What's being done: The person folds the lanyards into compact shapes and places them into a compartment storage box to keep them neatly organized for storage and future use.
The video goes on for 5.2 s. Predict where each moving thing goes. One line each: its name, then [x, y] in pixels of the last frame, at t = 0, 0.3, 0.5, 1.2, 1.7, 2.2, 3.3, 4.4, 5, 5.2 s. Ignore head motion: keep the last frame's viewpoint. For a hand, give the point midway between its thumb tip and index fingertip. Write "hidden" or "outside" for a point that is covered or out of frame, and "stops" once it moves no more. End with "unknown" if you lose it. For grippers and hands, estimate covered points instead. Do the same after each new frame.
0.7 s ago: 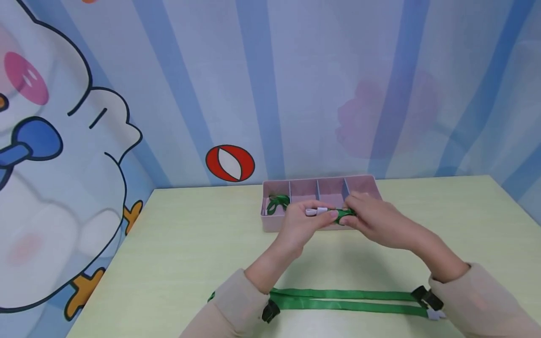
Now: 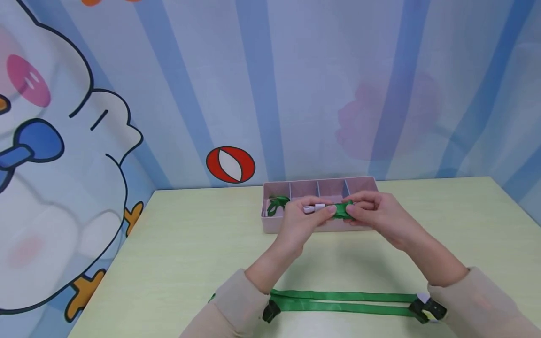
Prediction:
green lanyard with white clip: [336, 210] [333, 209] [333, 210] [331, 213] [330, 216] [330, 214] [312, 202] [306, 198] [306, 193] [306, 190]
left hand: [328, 203] [325, 203] [325, 206] [324, 211] [322, 213] [320, 210] [305, 200] [300, 196] [300, 190] [300, 188]
right hand: [338, 202] [337, 202] [337, 204] [335, 207] [334, 211] [336, 207] [367, 187] stops

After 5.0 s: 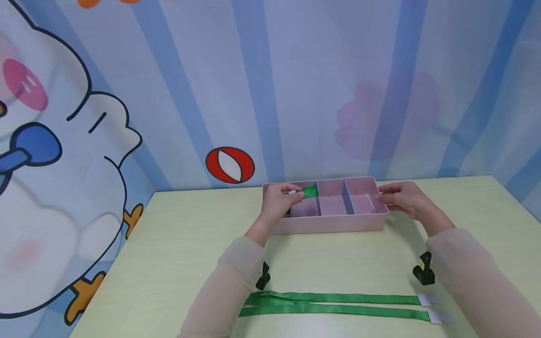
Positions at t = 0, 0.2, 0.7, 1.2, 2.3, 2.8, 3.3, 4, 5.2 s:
green lanyard with white clip: [333, 298] [333, 298] [333, 298] [333, 298] [333, 298] [333, 298] [333, 298] [337, 294] [331, 275]
left hand: [300, 190] [300, 188] [300, 185] [305, 186] [309, 188] [301, 190] [304, 269] [319, 284] [307, 269]
right hand: [368, 190] [367, 190] [367, 190] [368, 188] [368, 189] [379, 185] [372, 251] [371, 286] [376, 263]

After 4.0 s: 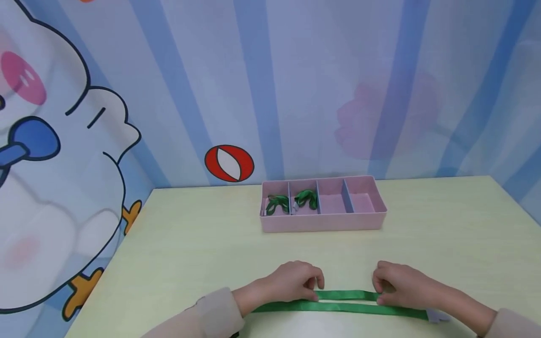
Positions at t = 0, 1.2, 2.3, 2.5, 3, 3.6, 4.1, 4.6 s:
green lanyard with white clip: [333, 295] [328, 276] [322, 249] [324, 246] [327, 241] [335, 233] stops
left hand: [316, 285] [304, 269] [275, 253] [270, 251] [260, 248] [245, 238] [243, 227] [238, 219]
right hand: [368, 287] [374, 265] [396, 236] [401, 233] [409, 229] [419, 223] stops

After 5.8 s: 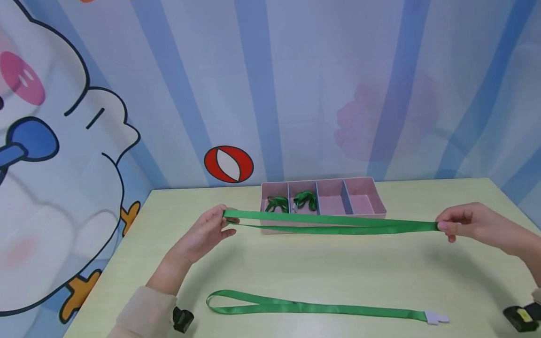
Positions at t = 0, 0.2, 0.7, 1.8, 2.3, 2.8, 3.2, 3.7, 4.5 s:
right hand: [424, 223] [425, 223] [423, 224] [422, 222] [426, 223] [427, 219] [431, 215] [435, 205] unknown

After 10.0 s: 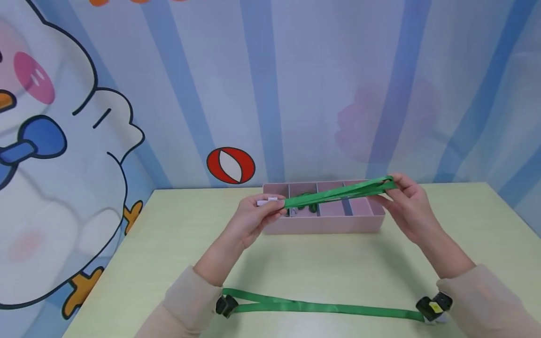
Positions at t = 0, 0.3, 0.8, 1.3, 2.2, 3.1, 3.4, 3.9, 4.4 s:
green lanyard with white clip: [336, 194] [339, 196] [344, 198] [333, 200] [323, 207] [328, 219] [324, 223] [322, 225] [326, 229]
left hand: [282, 198] [284, 199] [293, 204] [279, 200] [273, 204] [286, 212] [292, 214] [306, 214] [316, 216]
right hand: [374, 182] [377, 182] [386, 177] [368, 193] [368, 203] [368, 213] [355, 213] [334, 214] [320, 217]

